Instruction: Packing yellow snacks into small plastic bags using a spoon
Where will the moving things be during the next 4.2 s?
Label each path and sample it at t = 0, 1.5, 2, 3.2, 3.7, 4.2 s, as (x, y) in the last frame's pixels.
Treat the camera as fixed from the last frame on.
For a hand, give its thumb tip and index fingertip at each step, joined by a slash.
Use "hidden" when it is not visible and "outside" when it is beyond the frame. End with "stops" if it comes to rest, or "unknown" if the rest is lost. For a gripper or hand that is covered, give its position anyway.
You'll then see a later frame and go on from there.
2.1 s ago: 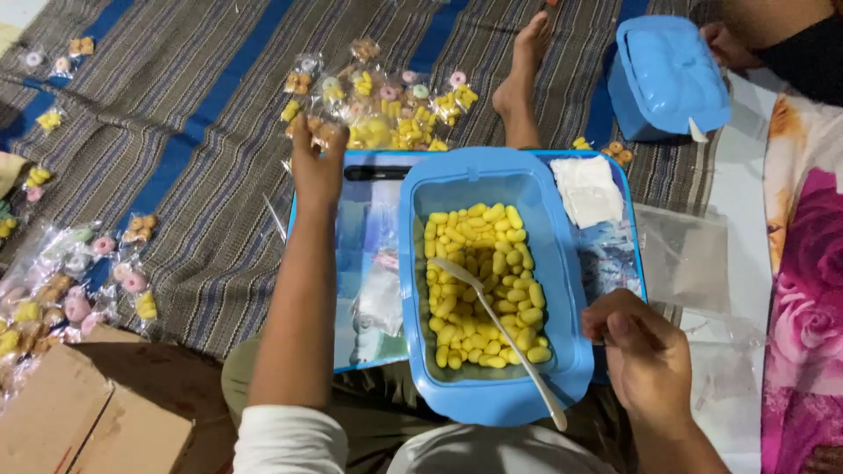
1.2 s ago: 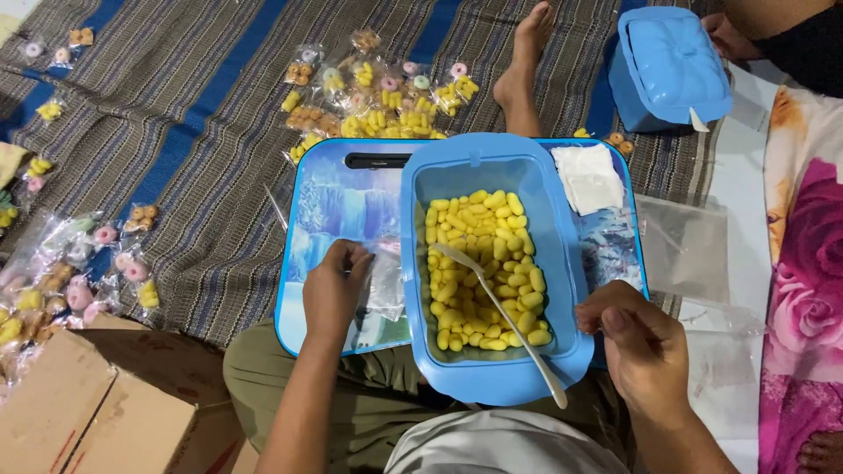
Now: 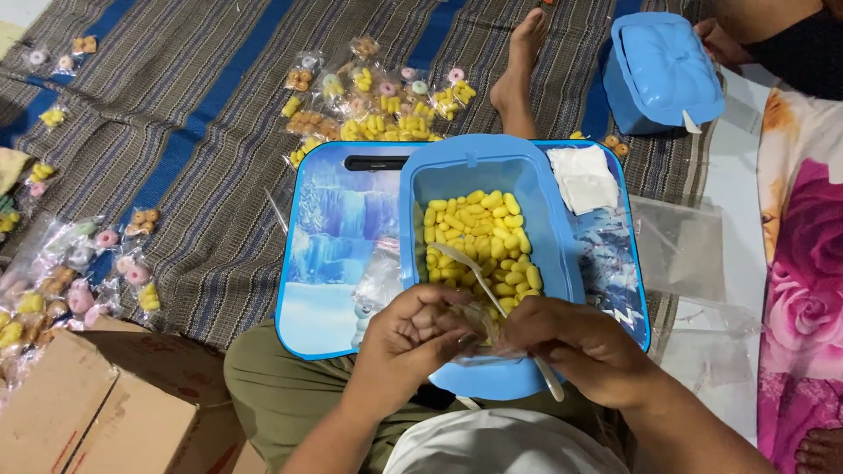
white plastic spoon: (493, 299) (493, 299) (493, 299) (535, 260) (535, 268) (531, 276)
small clear plastic bag: (482, 330) (504, 371) (387, 304) (422, 283) stops
left hand: (461, 343)/(464, 301) (491, 402)/(491, 370) (339, 314)/(351, 305) (374, 299)/(385, 291) stops
right hand: (539, 355)/(509, 352) (517, 397)/(487, 391) (553, 430)/(524, 359) (615, 247)/(583, 253) (615, 254)/(583, 260) (610, 253)/(580, 262)

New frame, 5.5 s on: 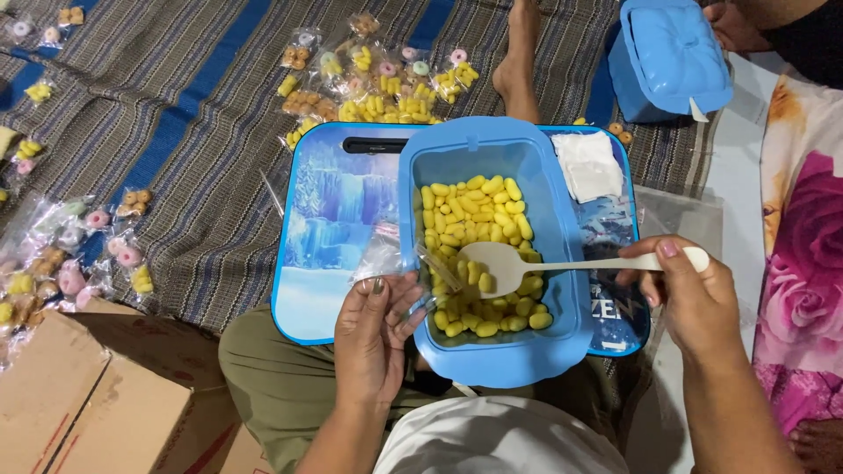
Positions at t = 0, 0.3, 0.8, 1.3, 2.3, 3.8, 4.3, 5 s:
white plastic spoon: (573, 266) (579, 246) (536, 246) (539, 262) (540, 272) (612, 232) (639, 211) (649, 203)
small clear plastic bag: (427, 275) (427, 275) (428, 275) (427, 277) (427, 276) (434, 294) (464, 292) (469, 279)
left hand: (378, 290)/(386, 282) (380, 289)/(387, 282) (381, 289)/(389, 282) (379, 290)/(388, 281) (381, 289)/(388, 282) (403, 282)/(418, 276) (430, 275)/(453, 244) (432, 271)/(456, 238)
right hand: (667, 243)/(629, 249) (673, 227)/(639, 231) (612, 220)/(581, 232) (618, 255)/(592, 254) (618, 234)/(588, 253) (746, 174)/(694, 190) (764, 139)/(702, 170) outside/(747, 160)

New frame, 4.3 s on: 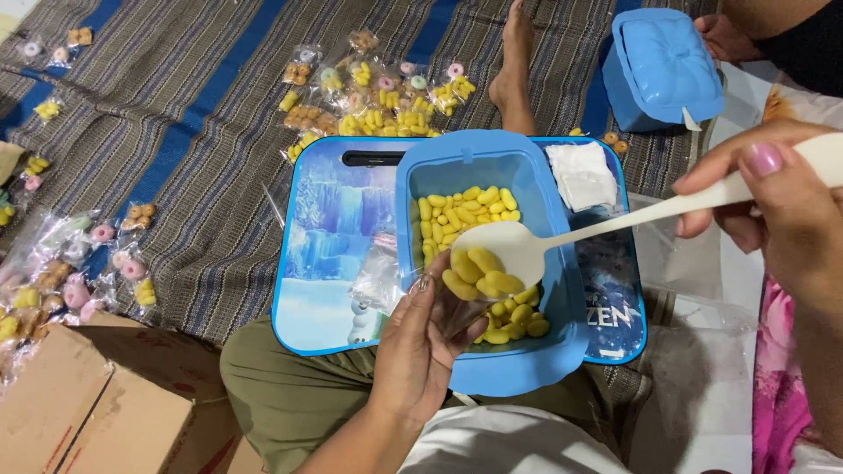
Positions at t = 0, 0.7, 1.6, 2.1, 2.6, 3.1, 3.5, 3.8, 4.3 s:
white plastic spoon: (626, 220) (635, 211) (653, 245) (501, 301) stops
small clear plastic bag: (461, 300) (466, 288) (439, 287) (451, 310) (497, 336) (509, 344) (519, 338) stops
left hand: (427, 283)/(450, 253) (429, 279)/(453, 247) (388, 288)/(430, 249) (413, 308)/(447, 278) (470, 342)/(498, 305) (500, 368)/(499, 322) (515, 366)/(504, 325) (516, 374)/(502, 318) (503, 359)/(497, 311)
right hand: (748, 149)/(691, 179) (824, 133)/(735, 169) (790, 342)/(781, 305) (648, 348)/(628, 320) (530, 361)/(531, 342) (543, 356)/(548, 335) (552, 350)/(558, 330) stops

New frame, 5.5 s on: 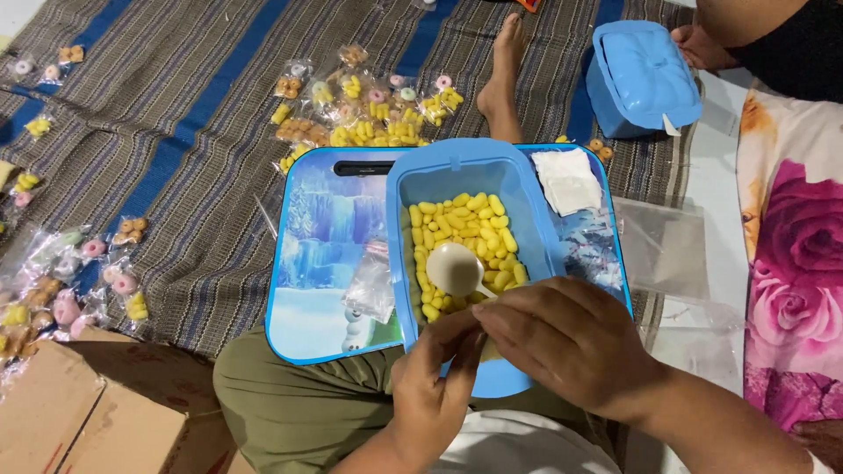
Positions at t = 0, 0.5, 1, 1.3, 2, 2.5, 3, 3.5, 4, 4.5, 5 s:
small clear plastic bag: (490, 345) (499, 346) (453, 323) (453, 321) (450, 320) (452, 322) (450, 322) (450, 321) (452, 320) stops
left hand: (476, 345)/(472, 318) (482, 350)/(490, 322) (415, 343)/(410, 312) (418, 342)/(412, 313) (414, 340)/(409, 310) (416, 340)/(411, 312) (413, 338)/(409, 309) (412, 339)/(408, 311) (414, 339)/(410, 312) (415, 338)/(411, 309) (421, 333)/(415, 304)
right hand: (499, 332)/(485, 305) (514, 327)/(513, 317) (619, 259)/(619, 247) (606, 271)/(606, 261) (622, 290)/(628, 264) (611, 298)/(613, 262) (634, 287)/(610, 262) (642, 284)/(636, 257) (592, 304)/(596, 268) (607, 305)/(596, 266) (616, 293)/(606, 261)

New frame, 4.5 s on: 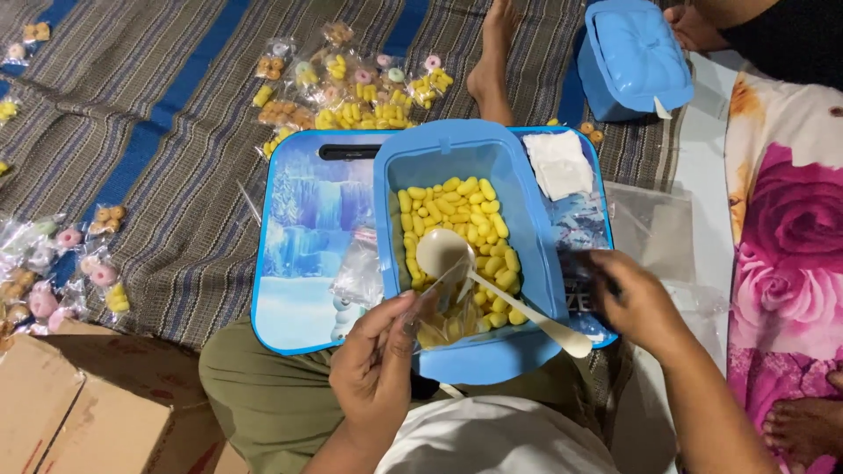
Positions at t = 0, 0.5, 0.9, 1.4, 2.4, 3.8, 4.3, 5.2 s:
small clear plastic bag: (445, 309) (448, 304) (472, 316) (476, 306) (488, 316) (504, 366) (503, 365) (499, 356)
left hand: (409, 329)/(404, 300) (414, 323)/(408, 295) (432, 323)/(435, 293) (442, 317)/(441, 275) (455, 320)/(457, 290) (454, 362)/(468, 347) (460, 366)/(445, 297) (463, 358)/(447, 311)
right hand: (599, 292)/(590, 253) (610, 280)/(600, 248) (535, 324)/(528, 292) (513, 313)/(516, 300) (524, 315)/(515, 285) (541, 364)/(535, 365) (531, 359)/(523, 357) (532, 349)/(531, 337)

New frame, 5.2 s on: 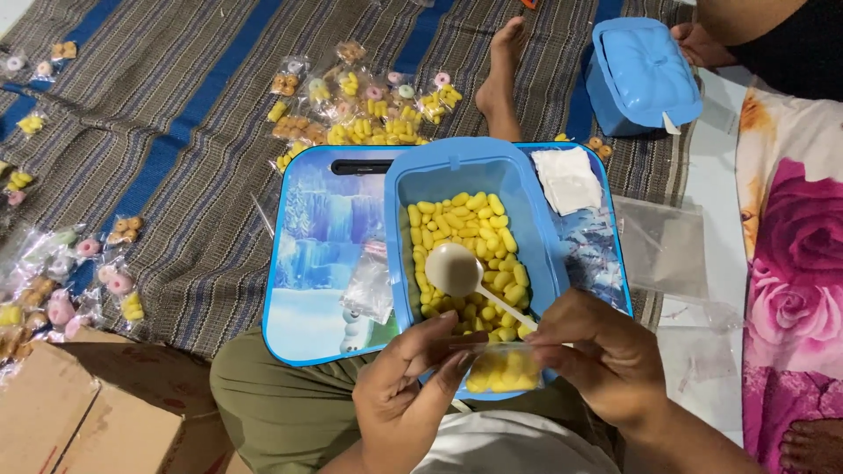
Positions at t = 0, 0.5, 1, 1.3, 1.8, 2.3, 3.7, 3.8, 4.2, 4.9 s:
small clear plastic bag: (503, 365) (355, 283) hidden hidden hidden hidden hidden hidden hidden hidden
small clear plastic bag: hidden hidden hidden hidden (375, 274) (370, 269) (494, 331) (496, 334) (501, 369) (528, 325)
left hand: (467, 366)/(451, 319) (317, 291)/(299, 266) (307, 130)/(290, 125) (355, 241)/(342, 232) (365, 261)/(356, 254) (348, 252)/(346, 252) (477, 360)/(470, 349) (476, 360)/(469, 350) (480, 371)/(489, 330) (517, 410)/(497, 331)
right hand: (537, 358)/(536, 346) (618, 323)/(604, 324) (611, 329)/(598, 328) (611, 322)/(602, 322) (608, 326)/(596, 325) (603, 325)/(594, 324) (530, 358)/(526, 342) (531, 356)/(528, 342) (547, 395)/(513, 377) (536, 354)/(534, 340)

